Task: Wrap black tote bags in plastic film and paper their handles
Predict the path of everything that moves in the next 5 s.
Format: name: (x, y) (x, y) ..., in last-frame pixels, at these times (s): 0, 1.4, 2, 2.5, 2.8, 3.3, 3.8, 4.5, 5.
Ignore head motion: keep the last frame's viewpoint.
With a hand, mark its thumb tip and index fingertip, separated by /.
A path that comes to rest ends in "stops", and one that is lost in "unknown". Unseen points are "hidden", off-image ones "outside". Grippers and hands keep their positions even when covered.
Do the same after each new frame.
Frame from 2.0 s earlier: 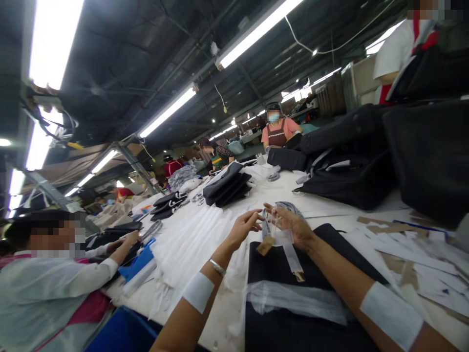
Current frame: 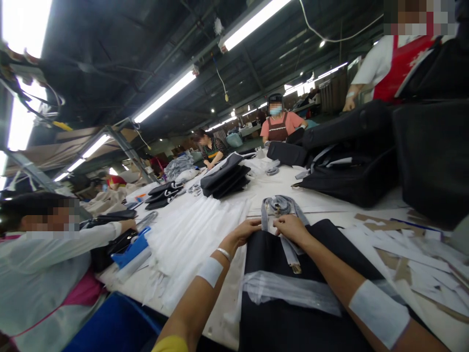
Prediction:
black tote bag with plastic film band: (304, 286) (304, 286) (304, 286) (304, 286) (304, 286) (304, 286) (304, 286) (308, 297) (314, 298)
small brown and white paper piece: (273, 226) (260, 223) (267, 217) (265, 216) (265, 224) (239, 241) stops
left hand: (268, 227)/(271, 223) (254, 221)/(254, 212) (258, 217)/(259, 211) (261, 217)/(259, 207) (266, 223)/(268, 214) (235, 238)/(235, 230) (229, 247)/(229, 233) (244, 278)/(243, 265) (246, 288)/(241, 271)
right hand: (273, 223)/(273, 229) (263, 221)/(259, 212) (264, 219)/(263, 218) (268, 214)/(265, 215) (265, 224)/(261, 225) (274, 212)/(270, 209) (271, 200)/(272, 199) (370, 262)/(370, 246) (358, 259)/(382, 279)

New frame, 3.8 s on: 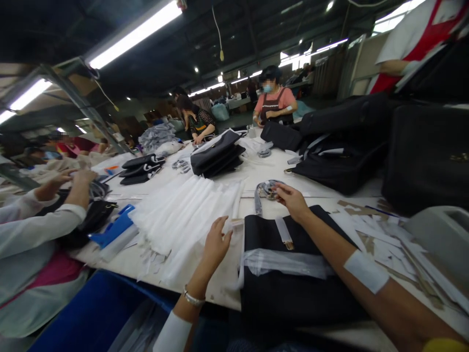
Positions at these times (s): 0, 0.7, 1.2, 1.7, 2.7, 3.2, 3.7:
black tote bag with plastic film band: (293, 264) (300, 268) (302, 268) (311, 260) (308, 230) (313, 241) (306, 254)
white paper strip: hidden hidden hidden hidden (333, 236) (331, 224) hidden
left hand: (229, 230)/(229, 216) (245, 256)/(241, 245) (246, 264)/(239, 249) (293, 216)/(293, 205) (308, 209)/(303, 213) (315, 212)/(316, 200) (314, 217)/(330, 215)
right hand: (274, 187)/(272, 185) (355, 244)/(353, 230) (342, 240)/(357, 255) (337, 217)/(345, 230) (337, 243)/(337, 252) (332, 230)/(324, 232) (337, 236)/(331, 232)

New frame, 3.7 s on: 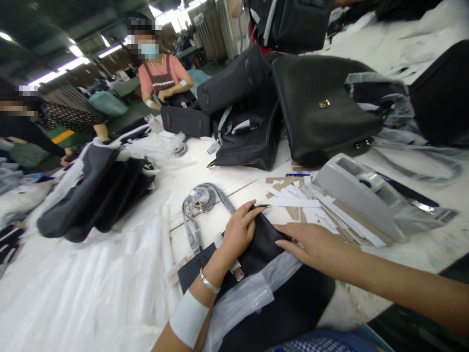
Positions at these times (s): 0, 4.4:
left hand: (251, 220)/(264, 209) (124, 260)/(131, 224)
right hand: (278, 242)/(272, 233) (302, 92)/(308, 84)

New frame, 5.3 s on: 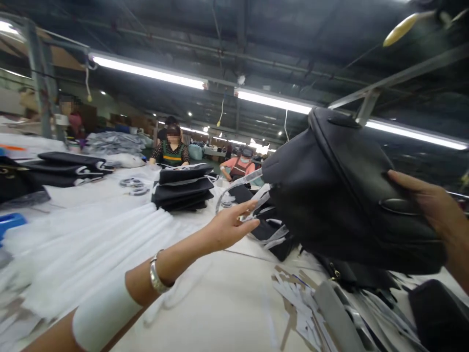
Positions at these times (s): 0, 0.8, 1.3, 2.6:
black tote bag with gold clasp: hidden (316, 219) (301, 202) (250, 316)
left hand: (258, 222)/(259, 201) (249, 234)/(244, 228) (272, 226)/(272, 217) (201, 327)/(188, 301)

